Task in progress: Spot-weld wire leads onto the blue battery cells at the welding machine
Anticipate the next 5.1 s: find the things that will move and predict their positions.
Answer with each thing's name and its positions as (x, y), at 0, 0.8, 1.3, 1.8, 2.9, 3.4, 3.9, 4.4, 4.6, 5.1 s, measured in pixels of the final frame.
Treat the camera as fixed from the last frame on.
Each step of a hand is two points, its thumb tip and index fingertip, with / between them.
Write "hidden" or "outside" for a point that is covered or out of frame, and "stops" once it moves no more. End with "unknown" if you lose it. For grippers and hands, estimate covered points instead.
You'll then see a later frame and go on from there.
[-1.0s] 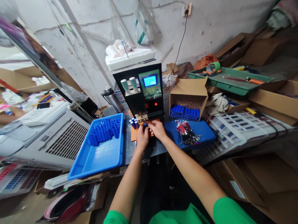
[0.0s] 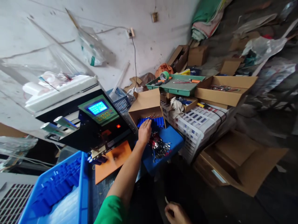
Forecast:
blue battery cell: (103, 159) (103, 159) (103, 159) (103, 159) (103, 159) (103, 159) (103, 159) (106, 166) (109, 166) (111, 160)
thin wire lead with metal tab: hidden hidden hidden (152, 134) (127, 166) (118, 173) (122, 170) (123, 169) (122, 167) (113, 158)
left hand: (149, 126)/(152, 120) (146, 136)/(145, 127) (122, 164)/(123, 160) (123, 162)/(124, 159) (126, 174)/(127, 170) (119, 180)/(119, 183) (103, 178)/(102, 173) (105, 169)/(103, 166) (109, 168)/(107, 165) (113, 163)/(115, 159)
right hand: (166, 210)/(164, 213) (170, 206)/(168, 209) (155, 134)/(154, 136) (152, 131)/(152, 133) (121, 158)/(125, 157) (115, 179)/(117, 176) (118, 175)/(121, 175) (119, 173)/(123, 173) (118, 169)/(122, 169) (112, 157)/(115, 157)

